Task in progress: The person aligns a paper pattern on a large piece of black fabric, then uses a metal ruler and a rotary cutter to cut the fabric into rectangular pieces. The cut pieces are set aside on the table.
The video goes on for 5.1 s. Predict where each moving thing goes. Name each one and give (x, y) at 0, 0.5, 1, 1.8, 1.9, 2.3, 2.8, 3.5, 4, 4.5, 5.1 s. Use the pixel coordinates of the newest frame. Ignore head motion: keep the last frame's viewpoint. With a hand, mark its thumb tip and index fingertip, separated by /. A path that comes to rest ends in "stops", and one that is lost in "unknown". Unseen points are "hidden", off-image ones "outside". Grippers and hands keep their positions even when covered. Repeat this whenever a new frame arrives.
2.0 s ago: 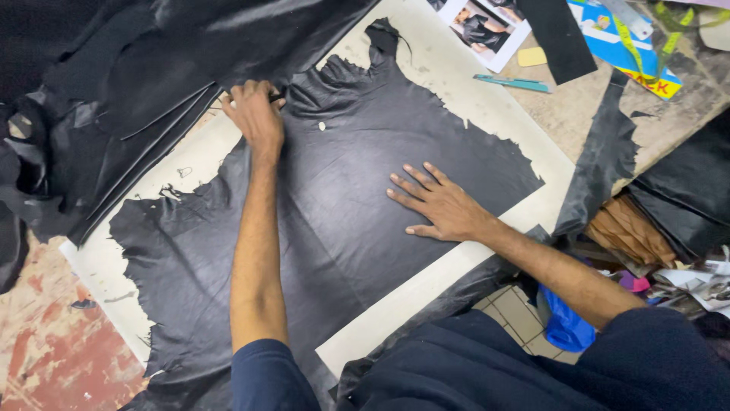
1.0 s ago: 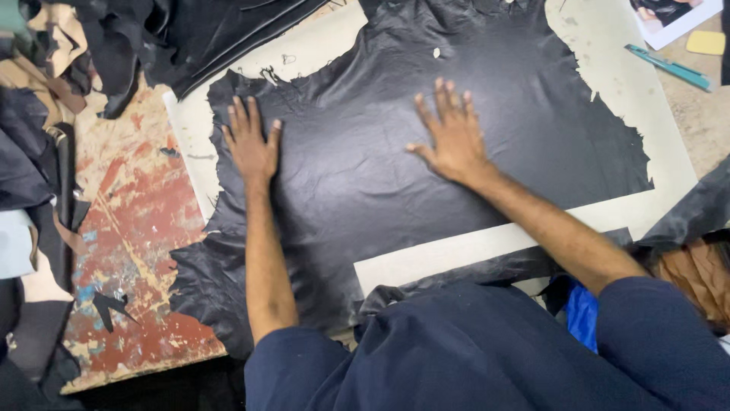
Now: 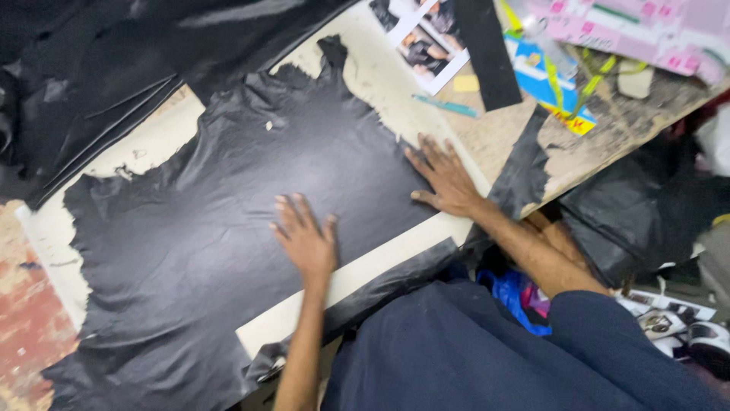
wide black pattern piece with curved edge: hidden hidden outside (377, 181) (376, 184) (380, 194) (303, 209) (295, 233) (298, 232) stops
left hand: (332, 216)/(293, 195) (482, 207)/(462, 170) (449, 198)/(442, 183) (297, 264)/(284, 261) (290, 269)/(277, 265) (296, 268)/(285, 257) (207, 296)/(188, 282) (260, 316)/(248, 305) stops
right hand: (414, 192)/(411, 147) (463, 54)/(454, 4) outside (426, 235)/(405, 198) (438, 228)/(426, 190) (415, 210)/(406, 182) (324, 232)/(310, 205) (446, 218)/(436, 204) (425, 243)/(424, 216) (424, 242)/(425, 215) (429, 240)/(430, 214)

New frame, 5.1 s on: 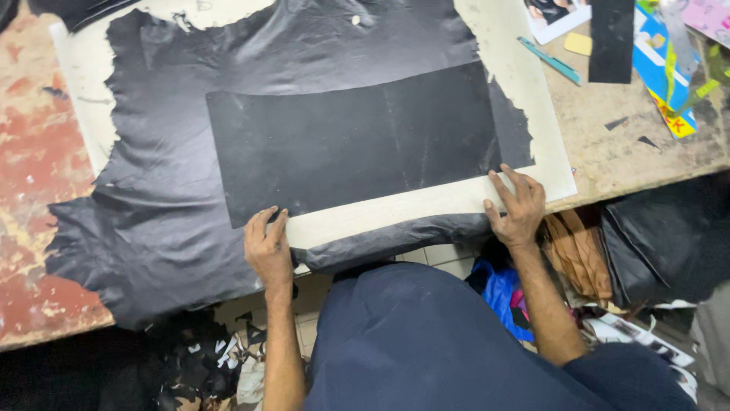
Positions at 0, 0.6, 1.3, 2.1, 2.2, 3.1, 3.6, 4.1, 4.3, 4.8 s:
teal utility knife: (550, 60) (550, 60) (550, 60) (550, 60) (550, 60) (550, 60) (550, 60) (550, 60) (550, 60) (543, 45)
left hand: (285, 220)/(284, 211) (257, 222)/(253, 213) (297, 214)/(291, 206) (295, 219)/(292, 213) (295, 218)/(292, 213) (296, 219)/(293, 212) (293, 219)/(290, 213) (290, 224)/(286, 214) (367, 206)/(366, 193) (470, 124)/(466, 68)
right hand: (483, 198)/(493, 173) (485, 195)/(493, 170) (482, 195)/(492, 169) (481, 200)/(494, 170) (481, 199)/(494, 170) (482, 198)/(492, 173) (480, 199)/(490, 174) (483, 197)/(491, 172) (487, 196)/(491, 171) (548, 57)/(544, 34)

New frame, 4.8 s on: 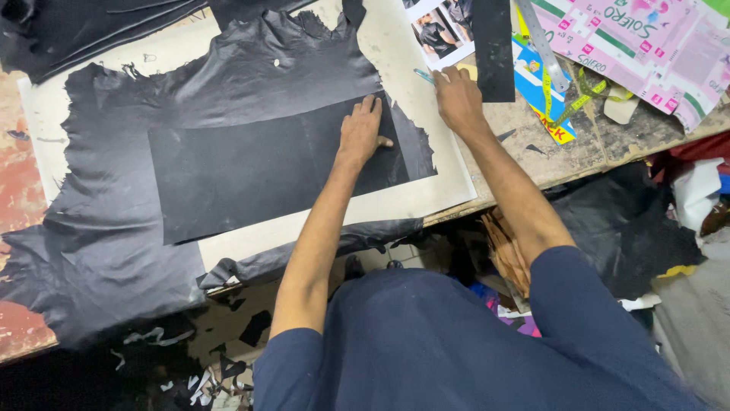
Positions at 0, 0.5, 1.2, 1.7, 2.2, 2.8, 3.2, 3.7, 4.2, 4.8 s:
teal utility knife: (429, 76) (410, 89) (396, 109) (430, 219) (494, 205) (431, 174) (237, 206) (195, 225) (249, 212) (269, 207)
left hand: (389, 145)/(379, 99) (388, 162)/(380, 101) (394, 164)/(385, 101) (398, 165)/(387, 100) (397, 161)/(388, 94) (197, 200)/(191, 178) (191, 218)/(194, 191) (191, 210)/(195, 191) (192, 220)/(196, 191) (180, 224)/(191, 192)
right hand: (439, 86)/(432, 68) (413, 97)/(411, 83) (392, 114)/(389, 94) (424, 220)/(421, 194) (478, 207)/(459, 191) (414, 177)/(401, 156) (246, 211)/(220, 208) (204, 230)/(183, 231) (255, 217)/(237, 220) (273, 214)/(251, 209)

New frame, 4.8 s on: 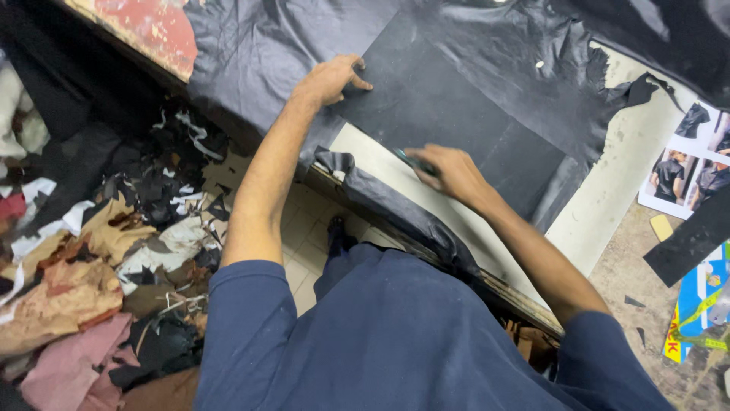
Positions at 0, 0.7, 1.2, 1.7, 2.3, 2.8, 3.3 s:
teal utility knife: (416, 162) (368, 126) (402, 153) (519, 241) (527, 253) (528, 281) (522, 277)
left hand: (339, 101)/(374, 89) (344, 98)/(375, 88) (339, 99)/(374, 88) (367, 91)/(382, 62) (410, 92)/(405, 50) stops
right hand: (416, 171)/(406, 151) (375, 137)/(361, 121) (407, 160)/(392, 148) (511, 244)/(516, 230) (520, 250)/(535, 241) (521, 278)/(535, 267) (517, 281)/(532, 264)

